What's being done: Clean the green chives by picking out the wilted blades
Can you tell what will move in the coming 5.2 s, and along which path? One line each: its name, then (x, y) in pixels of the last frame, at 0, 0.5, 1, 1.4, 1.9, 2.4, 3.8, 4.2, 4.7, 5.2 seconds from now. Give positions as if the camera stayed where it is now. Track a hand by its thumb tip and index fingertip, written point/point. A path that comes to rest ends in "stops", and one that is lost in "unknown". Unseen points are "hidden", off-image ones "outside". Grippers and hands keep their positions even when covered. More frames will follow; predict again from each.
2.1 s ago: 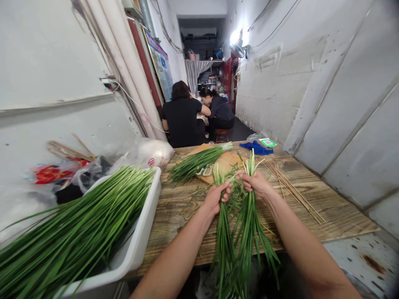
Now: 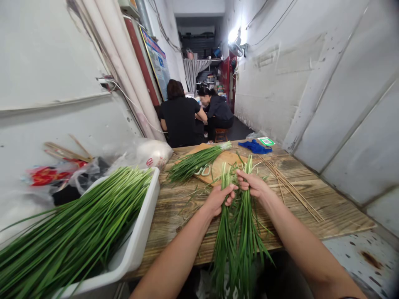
left hand: (235, 185)/(237, 189) (230, 179)/(231, 185) (232, 181)/(228, 189) (231, 181)/(228, 189) (230, 181)/(229, 187) (231, 182)/(231, 187) (232, 183)/(232, 187) (232, 182)/(232, 186) (233, 182)/(234, 187) (234, 182)/(235, 188)

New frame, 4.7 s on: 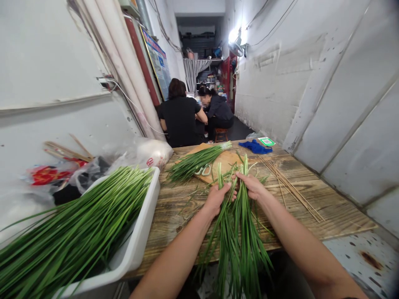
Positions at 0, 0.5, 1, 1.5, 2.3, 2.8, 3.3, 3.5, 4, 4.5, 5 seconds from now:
left hand: (233, 182)/(234, 187) (234, 182)/(235, 188) (234, 184)/(232, 188) (233, 183)/(232, 188) (232, 180)/(240, 188) (233, 182)/(232, 184) (229, 178)/(230, 184) (233, 182)/(227, 186) stops
right hand: (234, 171)/(235, 177) (232, 175)/(238, 179) (237, 170)/(243, 175) (235, 172)/(240, 175) (236, 171)/(241, 177) (236, 171)/(241, 176) (232, 178)/(238, 178) (232, 176)/(237, 178) (245, 164)/(251, 170) (238, 175)/(242, 174) (236, 175)/(244, 178)

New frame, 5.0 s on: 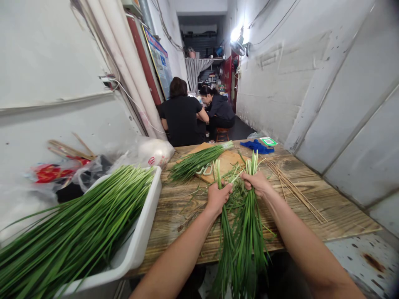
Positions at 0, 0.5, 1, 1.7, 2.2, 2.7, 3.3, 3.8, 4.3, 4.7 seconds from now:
right hand: (238, 175)/(246, 178) (243, 172)/(250, 174) (242, 173)/(242, 171) (234, 177)/(241, 180) (242, 167)/(246, 172) (236, 173)/(239, 175) (241, 170)/(242, 171) (239, 167)/(244, 174) (238, 172)/(245, 178) (238, 172)/(240, 175)

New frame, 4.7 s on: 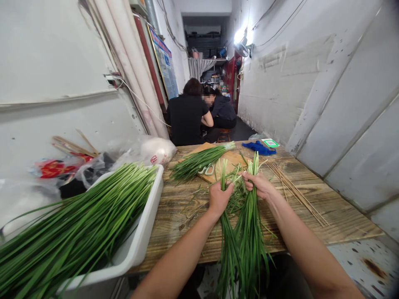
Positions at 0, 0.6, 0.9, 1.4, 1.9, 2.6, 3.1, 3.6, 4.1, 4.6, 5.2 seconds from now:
left hand: (232, 184)/(231, 184) (236, 182)/(233, 189) (237, 182)/(233, 189) (234, 181)/(230, 187) (233, 180)/(230, 188) (233, 180)/(230, 187) (237, 182)/(235, 188) (242, 188)/(242, 188) (240, 185)/(241, 189) (239, 184)/(240, 188) (246, 193)/(247, 193)
right hand: (241, 173)/(242, 176) (234, 180)/(239, 183) (239, 175)/(246, 178) (249, 167)/(252, 170) (247, 167)/(247, 172) (243, 170)/(253, 179) (240, 173)/(240, 176) (240, 171)/(241, 175) (237, 177)/(245, 181) (242, 169)/(245, 174) (238, 174)/(247, 180)

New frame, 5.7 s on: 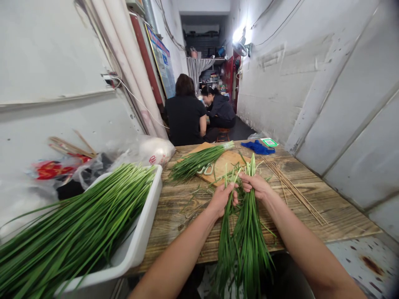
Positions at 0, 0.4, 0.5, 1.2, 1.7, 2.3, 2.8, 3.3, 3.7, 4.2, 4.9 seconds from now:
bunch of green chives: (225, 228) (224, 227) (224, 228) (224, 228) (223, 227) (217, 225) (221, 227) stops
right hand: (237, 174)/(244, 178) (237, 175)/(243, 177) (237, 175)/(245, 178) (234, 179)/(242, 181) (236, 177)/(245, 180) (245, 166)/(252, 172) (238, 172)/(242, 175) (237, 173)/(245, 176) (239, 172)/(247, 176) stops

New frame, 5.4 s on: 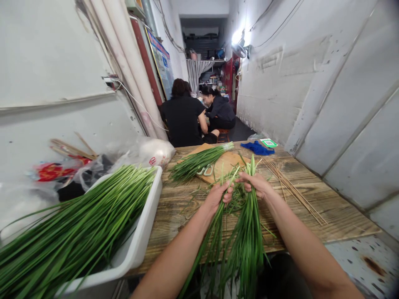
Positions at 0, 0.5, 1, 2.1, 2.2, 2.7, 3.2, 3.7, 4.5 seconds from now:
bunch of green chives: (216, 226) (223, 226) (224, 226) (225, 226) (224, 226) (224, 226) (225, 226) (224, 228) (223, 229)

